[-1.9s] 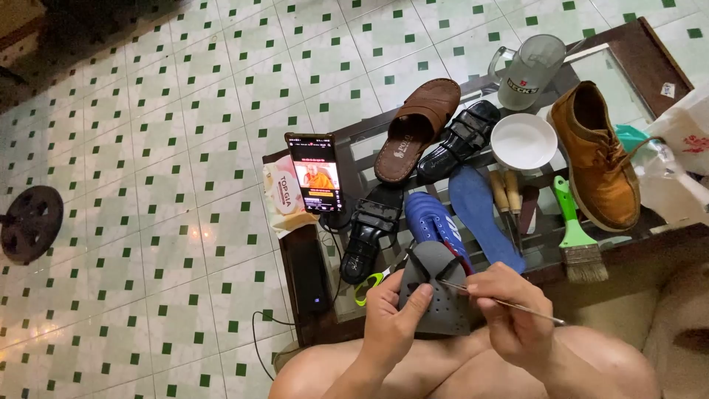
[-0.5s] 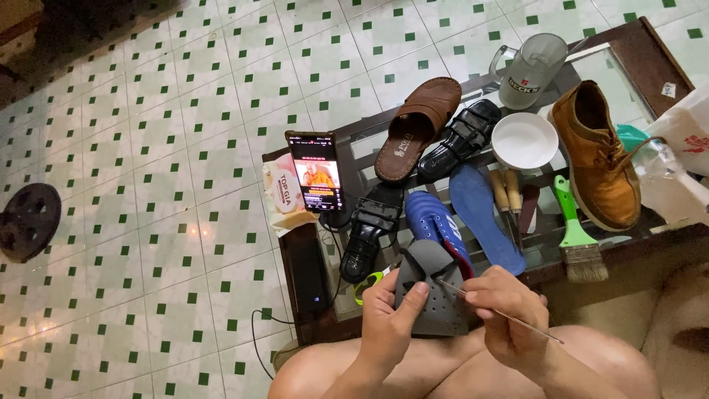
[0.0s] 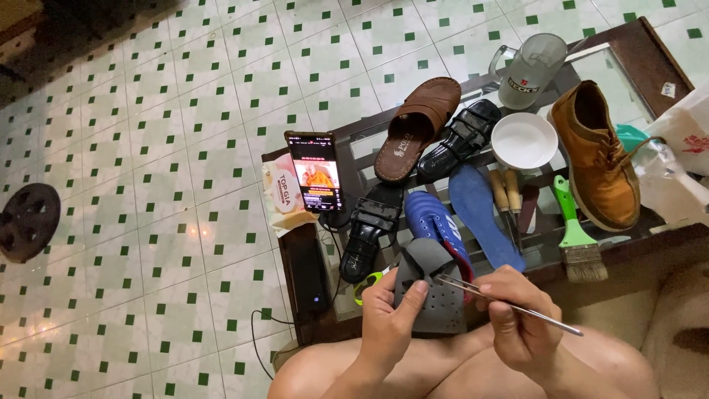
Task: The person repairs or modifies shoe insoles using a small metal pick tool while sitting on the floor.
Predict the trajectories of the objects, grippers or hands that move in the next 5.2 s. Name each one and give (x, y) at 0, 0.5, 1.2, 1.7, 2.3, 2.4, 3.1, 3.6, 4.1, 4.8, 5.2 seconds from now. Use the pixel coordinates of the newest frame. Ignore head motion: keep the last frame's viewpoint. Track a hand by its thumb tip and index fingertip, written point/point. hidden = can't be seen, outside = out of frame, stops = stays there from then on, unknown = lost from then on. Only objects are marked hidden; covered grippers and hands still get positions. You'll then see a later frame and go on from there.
gray perforated insole with black lace: (432, 286) (430, 285) (432, 285) (432, 284) (434, 286) (434, 286) (430, 283) (430, 285) (429, 283) (420, 309) (417, 308)
long metal tweezers: (507, 305) (503, 302) (505, 305) (503, 299) (491, 315) (496, 313) (497, 301) (493, 314) (518, 317) (453, 269) (504, 256)
left hand: (423, 288)/(430, 275) (421, 287)/(429, 277) (423, 286)/(433, 272) (423, 284)/(430, 276) (424, 288)/(431, 275) (424, 288)/(432, 273) (419, 283)/(427, 273) (420, 285)/(427, 272) (418, 282)/(426, 267) (408, 296)/(423, 285) (409, 298)/(421, 288)
right hand: (487, 304)/(481, 292) (482, 301)/(478, 290) (485, 303)/(479, 293) (483, 297)/(482, 285) (464, 303)/(462, 297) (471, 305)/(467, 297) (480, 300)/(476, 284) (469, 305)/(466, 295) (494, 312)/(489, 300) (447, 294)/(427, 280) (479, 269)/(470, 261)

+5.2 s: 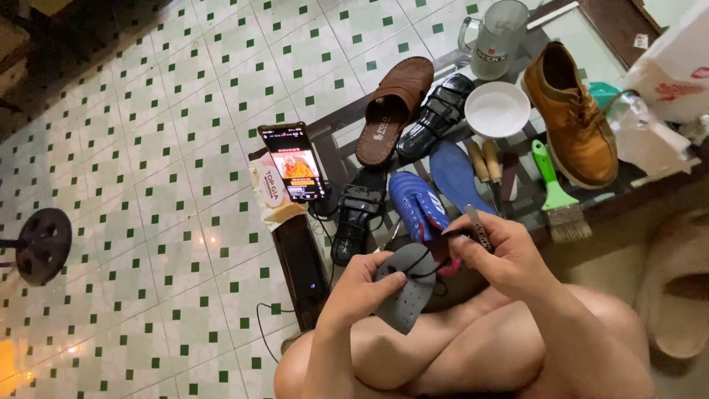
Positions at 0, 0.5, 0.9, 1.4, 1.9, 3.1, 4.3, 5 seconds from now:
gray perforated insole with black lace: (407, 287) (437, 373) outside outside outside outside outside outside
long metal tweezers: (479, 231) (512, 335) outside outside outside outside outside outside
left hand: (398, 279)/(409, 269) (423, 337)/(429, 331) outside outside outside outside outside outside
right hand: (457, 245)/(448, 238) outside outside outside outside outside outside outside

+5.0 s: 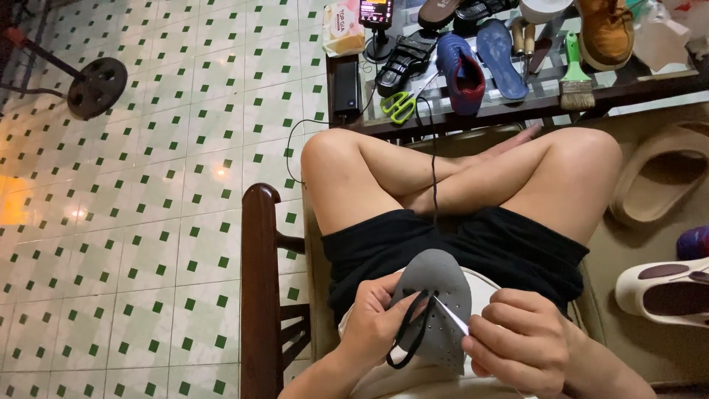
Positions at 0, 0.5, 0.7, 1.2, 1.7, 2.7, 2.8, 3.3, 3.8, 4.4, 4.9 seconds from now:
long metal tweezers: (482, 340) (488, 346) (503, 345) (487, 346) (488, 346) (486, 347) (487, 348) (495, 347) (492, 348) (497, 347) (510, 347)
right hand: (466, 356)/(465, 344) (469, 358)/(466, 342) (471, 336)/(469, 327) (463, 352)/(464, 335) (464, 353)/(464, 338) (464, 359)/(463, 343) (465, 361)/(464, 344) (475, 359)/(473, 338) (471, 355)/(470, 340) (473, 346)/(473, 336) (475, 338)/(472, 325)

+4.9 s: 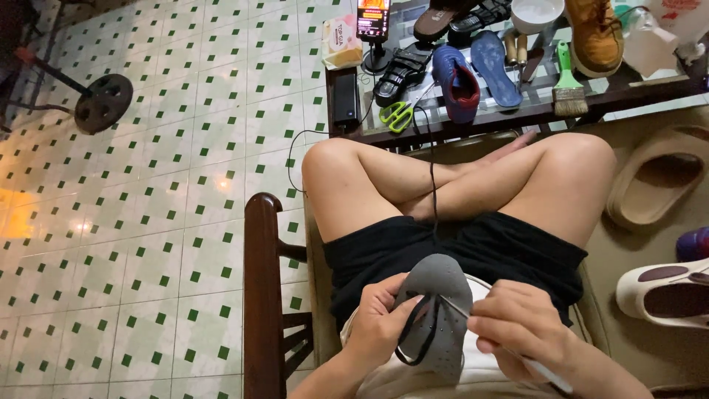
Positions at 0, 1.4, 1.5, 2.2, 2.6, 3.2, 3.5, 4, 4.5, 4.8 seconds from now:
long metal tweezers: (506, 345) (496, 350) (497, 349) (509, 348) (494, 352) (500, 355) (501, 353) (505, 353) (511, 342) (520, 352)
right hand: (472, 337)/(469, 324) (471, 348)/(470, 340) (472, 347)/(470, 335) (479, 343)/(477, 331) (470, 359)/(469, 343) (481, 361)/(479, 349) (477, 357)/(476, 342) (481, 354)/(478, 341) (475, 336)/(471, 326) (496, 351)/(486, 336)

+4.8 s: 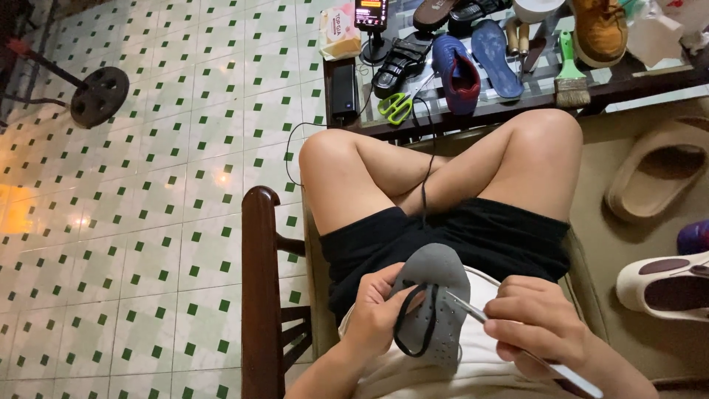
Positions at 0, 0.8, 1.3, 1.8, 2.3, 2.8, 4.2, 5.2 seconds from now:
gray perforated insole with black lace: (431, 303) (433, 304) (437, 306) (436, 306) (436, 307) (440, 311) (435, 306) (421, 274)
long metal tweezers: (521, 344) (505, 344) (509, 340) (504, 347) (504, 347) (514, 326) (508, 345) (495, 272)
left hand: (421, 292)/(430, 281) (423, 293)/(432, 282) (425, 296)/(437, 278) (425, 293)/(436, 281) (423, 296)/(435, 279) (427, 297)/(440, 281) (425, 295)/(437, 280) (397, 262)/(397, 246)
right hand: (496, 343)/(486, 328) (483, 346)/(478, 331) (473, 328)/(472, 320) (479, 348)/(475, 333) (482, 348)/(478, 338) (482, 324)/(477, 313) (475, 334)/(474, 326) (498, 273)/(478, 283)

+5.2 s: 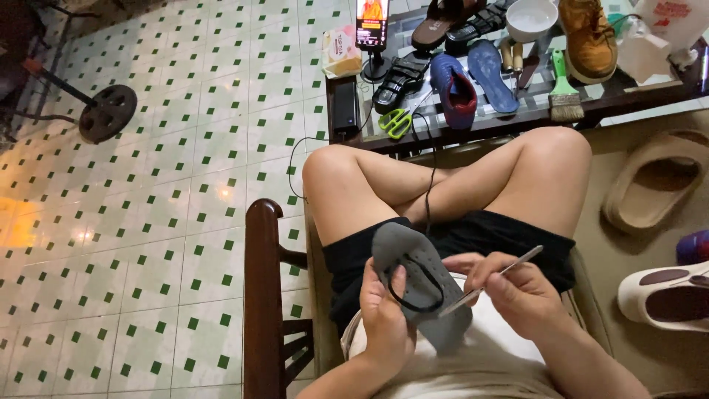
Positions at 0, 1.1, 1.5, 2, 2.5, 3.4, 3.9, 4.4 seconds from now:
gray perforated insole with black lace: (421, 283) (445, 284) (440, 279) (425, 285) (435, 288) stops
long metal tweezers: (492, 279) (472, 226) (467, 222) (514, 318) (499, 305) (505, 311) (507, 320) (503, 319)
left hand: (398, 271)/(398, 256) (417, 301)/(431, 285) (411, 302)/(429, 291) (404, 312)/(424, 295) (410, 310)/(426, 304) (419, 308)/(434, 303) (422, 306)/(438, 293) (420, 305)/(439, 292)
right hand: (495, 280)/(475, 290) (472, 231)/(475, 242) (467, 223)/(470, 232) (501, 322)/(490, 312) (491, 311)/(478, 300) (493, 314)/(482, 307) (483, 317)/(474, 314) (485, 317)/(477, 312)

